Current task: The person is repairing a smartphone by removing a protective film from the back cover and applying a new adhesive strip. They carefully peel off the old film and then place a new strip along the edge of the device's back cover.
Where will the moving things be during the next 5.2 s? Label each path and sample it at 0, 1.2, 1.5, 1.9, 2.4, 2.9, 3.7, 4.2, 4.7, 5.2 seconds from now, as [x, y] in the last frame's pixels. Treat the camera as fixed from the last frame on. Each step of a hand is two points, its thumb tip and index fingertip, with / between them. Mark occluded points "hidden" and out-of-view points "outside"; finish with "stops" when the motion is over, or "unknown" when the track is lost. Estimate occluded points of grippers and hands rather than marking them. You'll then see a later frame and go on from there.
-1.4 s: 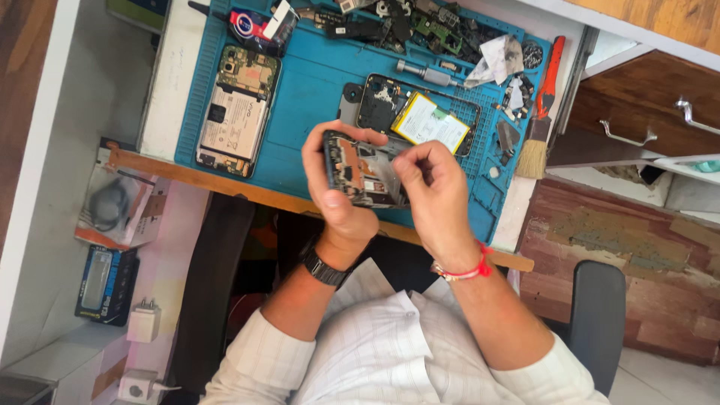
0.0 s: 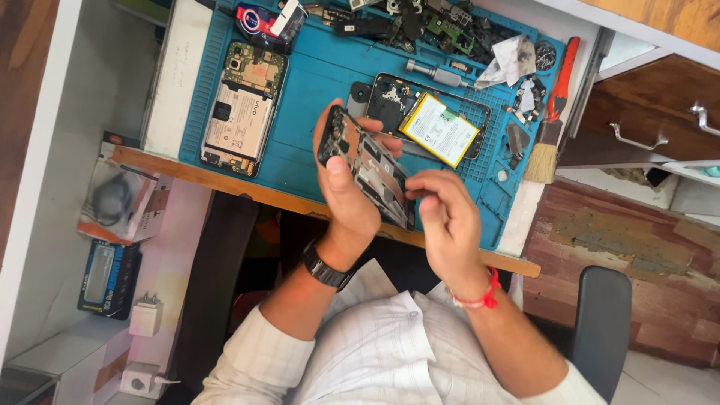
phone mid-frame chassis: [367, 166] [368, 163] [366, 162] [369, 172] [371, 171] [377, 172] [376, 174] [378, 185] [386, 195] [392, 203]
left hand: [332, 160]/[338, 99] [325, 145]/[362, 98] [317, 149]/[348, 97] [319, 158]/[353, 102] [315, 130]/[369, 94] [326, 123]/[383, 98] [325, 118]/[390, 99] [336, 121]/[398, 108] [351, 126]/[408, 132] [373, 131]/[412, 148]
right hand: [419, 196]/[411, 184] [385, 222]/[404, 214] [400, 192]/[412, 197] [429, 174]/[439, 179] [417, 199]/[405, 181] [413, 202]/[397, 166] [401, 214]/[389, 166] [382, 174]/[375, 154] [385, 179]/[377, 163] [395, 172]/[395, 168]

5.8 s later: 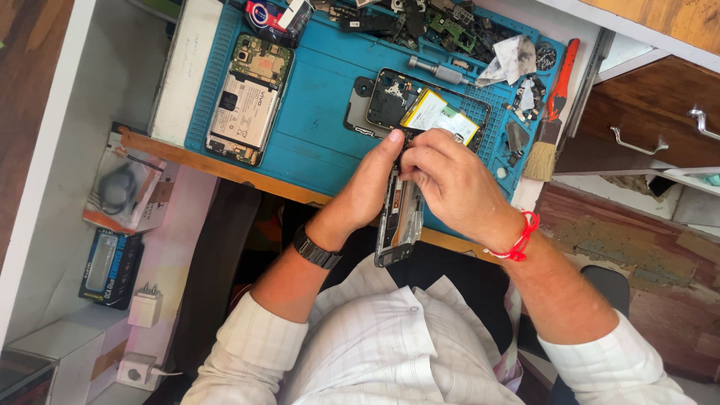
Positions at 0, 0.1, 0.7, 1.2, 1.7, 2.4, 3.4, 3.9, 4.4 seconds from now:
phone mid-frame chassis: [399, 200] [399, 203] [401, 192] [393, 175] [392, 169] [371, 148] [386, 163] [388, 179] [379, 165]
left hand: [393, 133]/[429, 145] [395, 132]/[430, 146] [383, 127]/[426, 141] [353, 107]/[410, 107] [351, 110]/[400, 99] [338, 143]/[350, 89] [340, 124]/[383, 105] [344, 125]/[390, 107] [330, 113]/[381, 94]
right hand: [416, 173]/[408, 165] [416, 175]/[410, 169] [404, 176]/[409, 166] [424, 209]/[429, 206] [407, 199]/[432, 178] [398, 197]/[403, 189] [422, 188]/[424, 180] [533, 71]/[535, 75] [405, 210]/[415, 186]

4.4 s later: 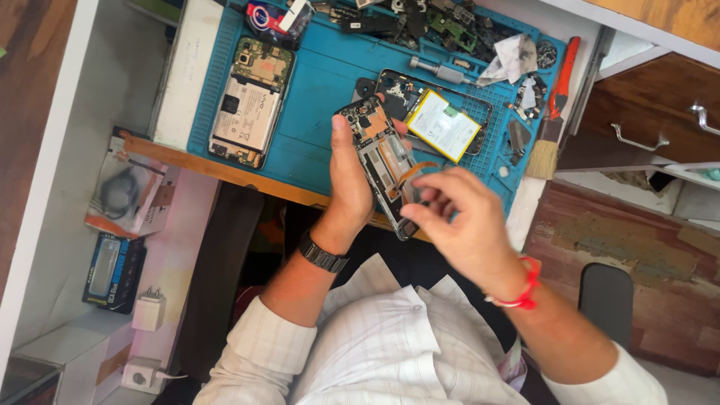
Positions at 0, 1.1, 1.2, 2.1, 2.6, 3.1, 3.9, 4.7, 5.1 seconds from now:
phone mid-frame chassis: [380, 166] [388, 176] [388, 178] [386, 174] [386, 174] [381, 171] [382, 163] [415, 137] [440, 127]
display panel with orange flex cable: hidden hidden hidden hidden hidden hidden hidden [390, 162] [376, 151]
left hand: [331, 116]/[381, 96] [344, 118]/[389, 109] [344, 119]/[392, 115] [341, 117]/[391, 106] [343, 117]/[397, 121] [332, 114]/[387, 102] [335, 120]/[380, 97] [384, 131]/[365, 85] [357, 130]/[375, 106]
right hand: [407, 212]/[417, 187] outside [598, 3]/outside [586, 84]/[580, 74] [525, 71]/[532, 63] [639, 114]/[628, 106] [379, 236]/[391, 185] [442, 189]/[443, 146] [482, 161]/[452, 123]

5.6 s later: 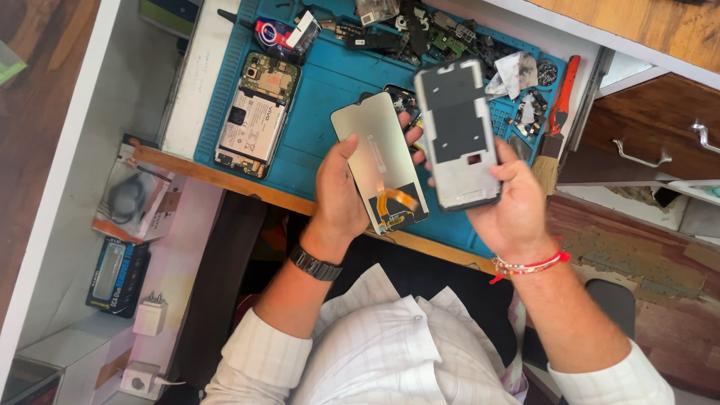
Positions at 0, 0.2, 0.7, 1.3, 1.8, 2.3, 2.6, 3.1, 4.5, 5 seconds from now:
phone mid-frame chassis: [458, 134] [495, 120] [535, 181] [435, 254] [378, 181] [379, 168] stops
display panel with orange flex cable: [379, 161] [380, 162] [425, 17] hidden hidden hidden hidden hidden hidden hidden
light gray metal pry blade: [521, 147] [521, 147] [521, 147] [521, 147] [528, 152] [533, 148] [525, 148] [556, 145] [579, 122] [599, 77]
left hand: [353, 135]/[392, 111] [351, 130]/[389, 106] outside [385, 171]/[446, 194] [299, 150]/[359, 149] [299, 149]/[355, 138] stops
right hand: [495, 167]/[463, 129] [533, 158]/[503, 119] [578, 218]/[549, 178] [476, 257]/[460, 230] [517, 167]/[535, 150] [545, 150]/[549, 142] [526, 159]/[531, 147] [561, 145]/[560, 135] [558, 128]/[567, 117] [566, 73]/[582, 79]

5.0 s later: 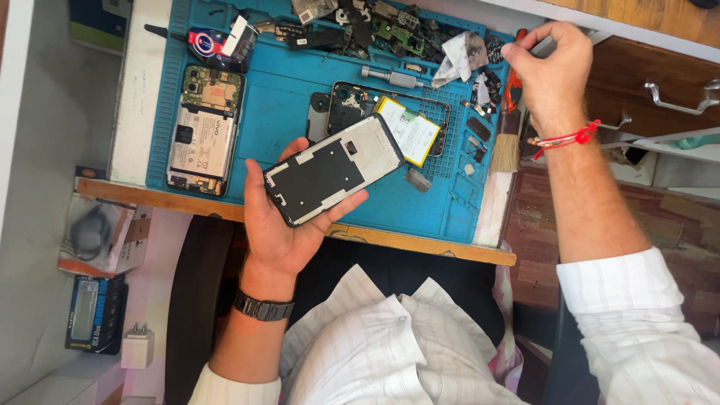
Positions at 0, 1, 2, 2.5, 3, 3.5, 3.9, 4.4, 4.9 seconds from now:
phone mid-frame chassis: [333, 170] [332, 168] [372, 157] [379, 158] [396, 164] [406, 166] stops
light gray metal pry blade: [540, 47] [450, 103] stops
small dark pry blade: [478, 128] [478, 128] [476, 129] [492, 117] hidden hidden hidden [356, 174] hidden
left hand: [247, 158]/[304, 140] [245, 159]/[302, 140] [293, 143]/[348, 124] [300, 139]/[356, 125] [319, 138]/[380, 129] [332, 139]/[386, 136] stops
right hand: [509, 47]/[524, 51] [501, 108]/[497, 96] [477, 131]/[480, 122] [497, 109]/[493, 113] [443, 148]/[432, 138] [368, 188]/[361, 175] [367, 185]/[359, 174] [364, 178]/[358, 167] [361, 190]/[355, 181]

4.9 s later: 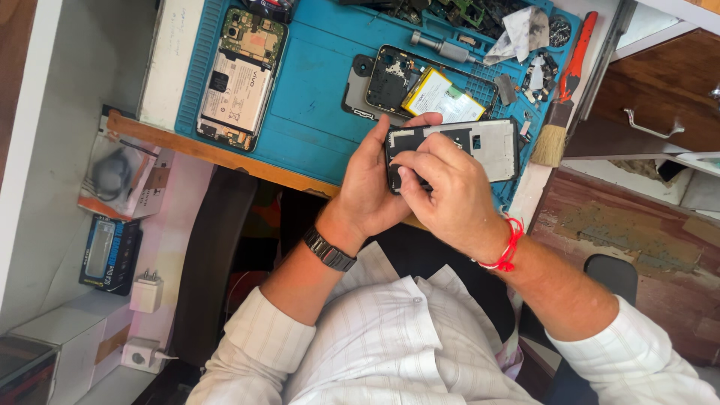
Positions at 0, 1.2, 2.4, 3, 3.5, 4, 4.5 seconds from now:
phone mid-frame chassis: [452, 153] [450, 154] [449, 153] [445, 150] [448, 154] [442, 166] [425, 162]
left hand: [383, 115]/[436, 118] [382, 115]/[433, 120] [384, 114]/[433, 120] [381, 113]/[429, 119] [380, 114]/[427, 122] [387, 112]/[452, 122] [339, 106]/[410, 77]
right hand: [404, 173]/[400, 161] [398, 186]/[395, 177] [401, 177]/[400, 168] [399, 180]/[400, 171] [398, 180]/[396, 170] [463, 162]/[460, 157] [459, 175]/[455, 168]

